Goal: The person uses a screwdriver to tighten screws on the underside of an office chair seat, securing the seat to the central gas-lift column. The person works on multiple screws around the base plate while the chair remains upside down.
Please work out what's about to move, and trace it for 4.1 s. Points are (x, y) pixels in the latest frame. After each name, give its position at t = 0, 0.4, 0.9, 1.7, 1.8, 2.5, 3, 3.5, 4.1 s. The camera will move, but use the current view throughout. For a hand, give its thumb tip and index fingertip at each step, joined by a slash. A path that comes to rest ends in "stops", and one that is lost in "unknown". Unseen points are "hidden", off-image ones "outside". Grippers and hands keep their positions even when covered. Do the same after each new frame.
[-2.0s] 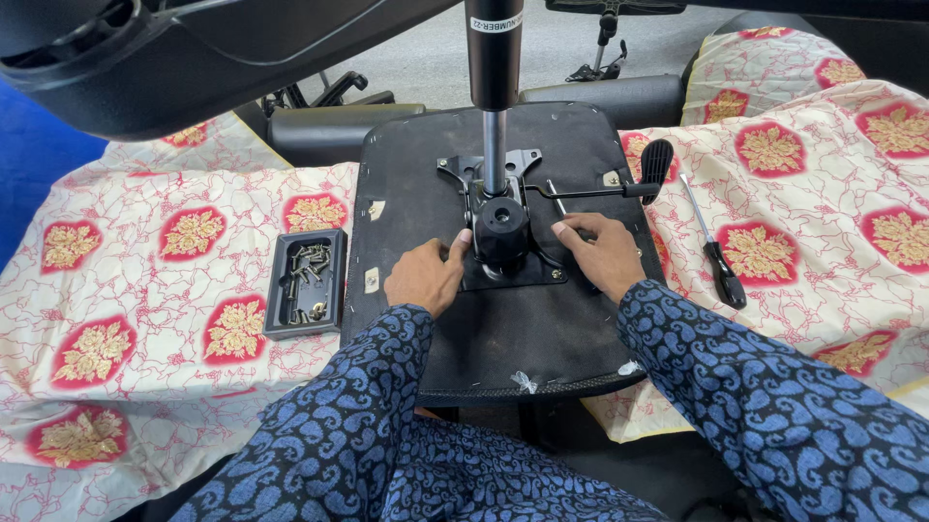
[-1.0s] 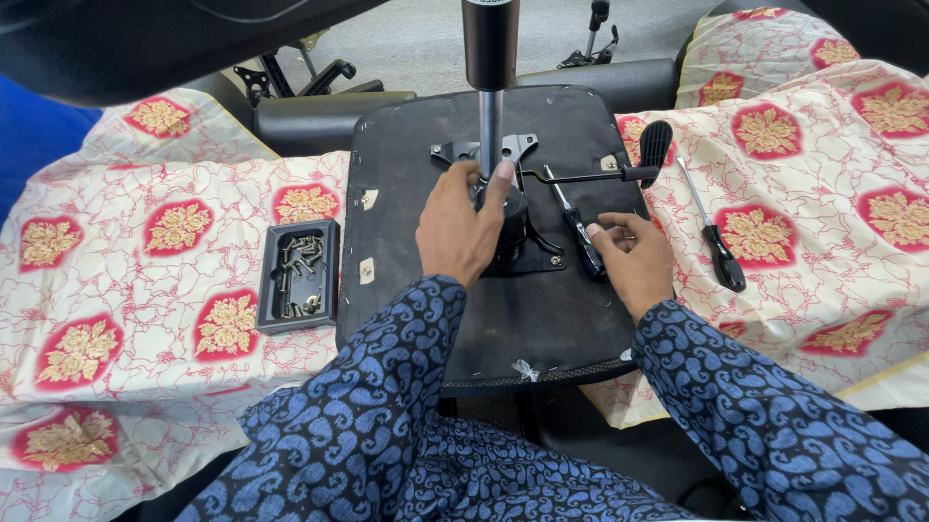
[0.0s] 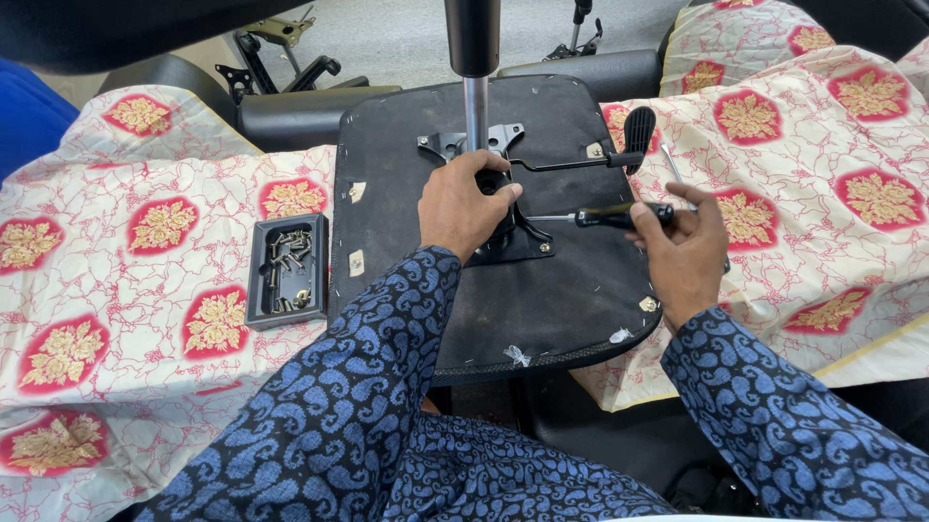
black-handled screwdriver: (602, 216) (608, 199) (501, 214) (451, 213) (450, 214) (447, 209) (434, 211) (430, 209) (437, 197)
left hand: (519, 189)/(504, 168) (519, 192)/(506, 173) (486, 189)/(484, 165) (442, 289)/(434, 259) (443, 288)/(435, 259) (446, 283)/(432, 261) stops
right hand: (640, 210)/(667, 190) (630, 174)/(650, 139) (517, 186)/(530, 142) (448, 196)/(450, 148) (445, 196)/(447, 151) (443, 184)/(454, 151) (431, 198)/(424, 167) (427, 182)/(420, 161) (447, 159)/(435, 145)

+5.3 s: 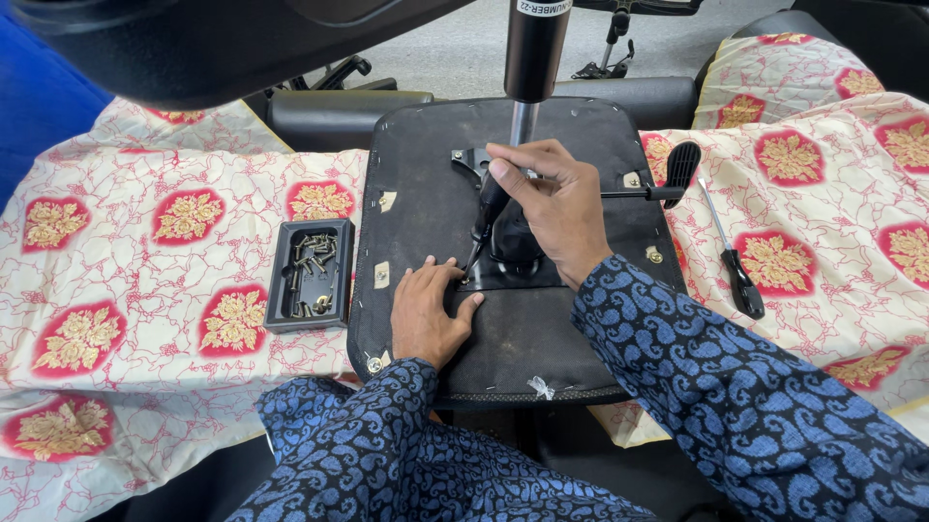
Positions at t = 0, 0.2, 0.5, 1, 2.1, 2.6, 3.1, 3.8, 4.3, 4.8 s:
right hand: (494, 168)/(488, 150) (503, 170)/(487, 155) (491, 177)/(490, 161) (500, 177)/(500, 168) (518, 160)/(506, 151) (503, 171)/(481, 158) (485, 180)/(473, 159) (500, 173)/(485, 156) (483, 179)/(475, 156) (485, 169)/(481, 149)

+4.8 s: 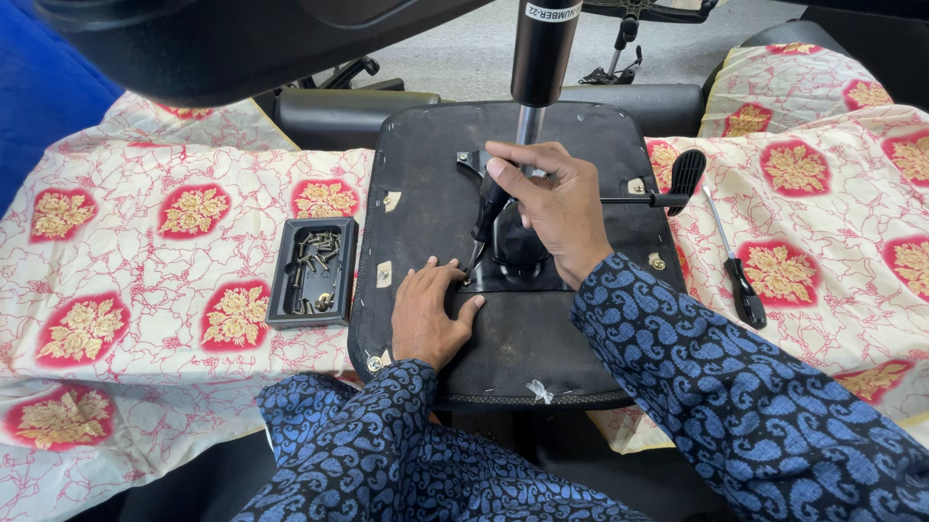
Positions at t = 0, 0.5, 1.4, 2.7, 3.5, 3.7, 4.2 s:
right hand: (493, 170)/(490, 151) (492, 163)/(491, 148) (515, 168)/(491, 149) (494, 170)/(486, 147) (489, 173)/(483, 163) stops

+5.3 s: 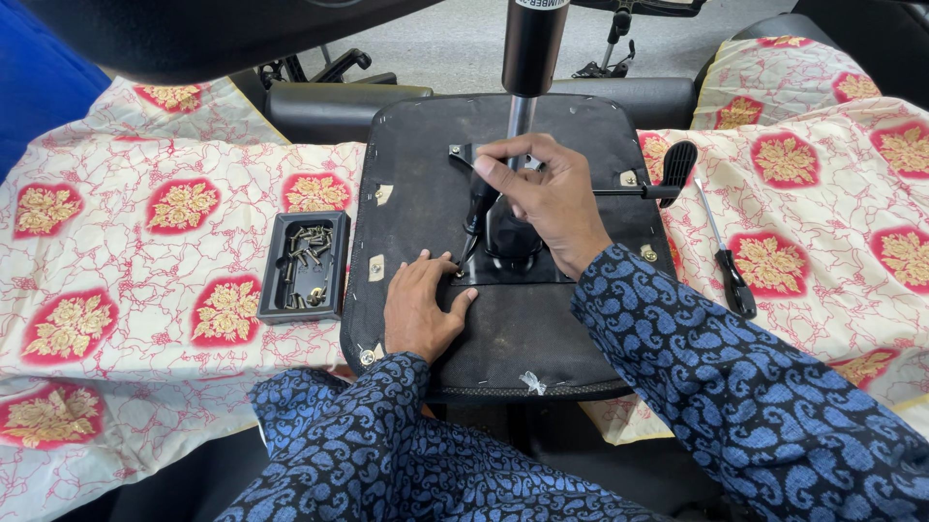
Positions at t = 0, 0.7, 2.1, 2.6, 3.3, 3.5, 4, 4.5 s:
left hand: (472, 292)/(453, 270) (472, 292)/(451, 271) (468, 293)/(449, 270) (468, 292)/(448, 269) (467, 286)/(425, 243) stops
right hand: (481, 168)/(480, 158) (495, 159)/(496, 143) (506, 160)/(484, 140) (489, 160)/(478, 141) (500, 164)/(477, 149) (477, 159)/(482, 154) (482, 158)/(474, 153) (487, 154)/(472, 151)

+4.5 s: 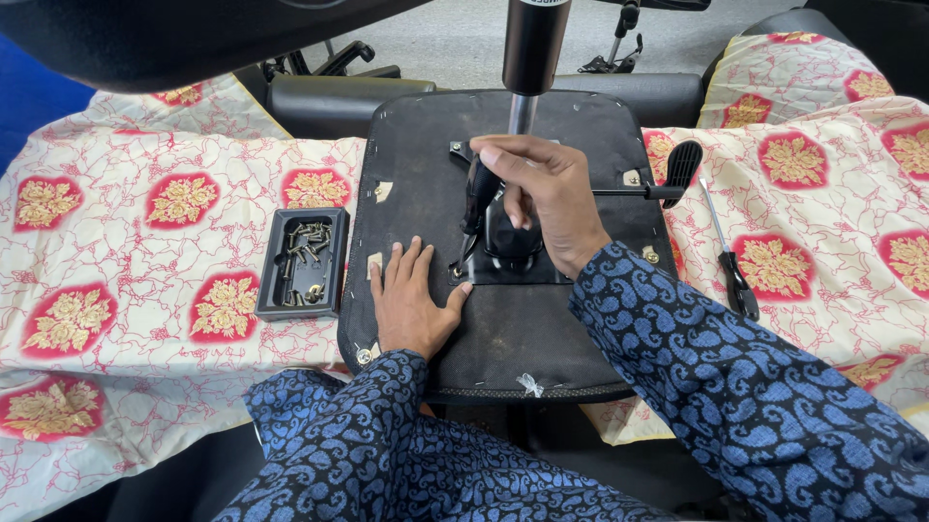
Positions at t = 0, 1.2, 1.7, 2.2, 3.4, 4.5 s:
right hand: (489, 155)/(475, 152) (493, 160)/(478, 152) (497, 162)/(480, 153) (500, 158)/(477, 139) stops

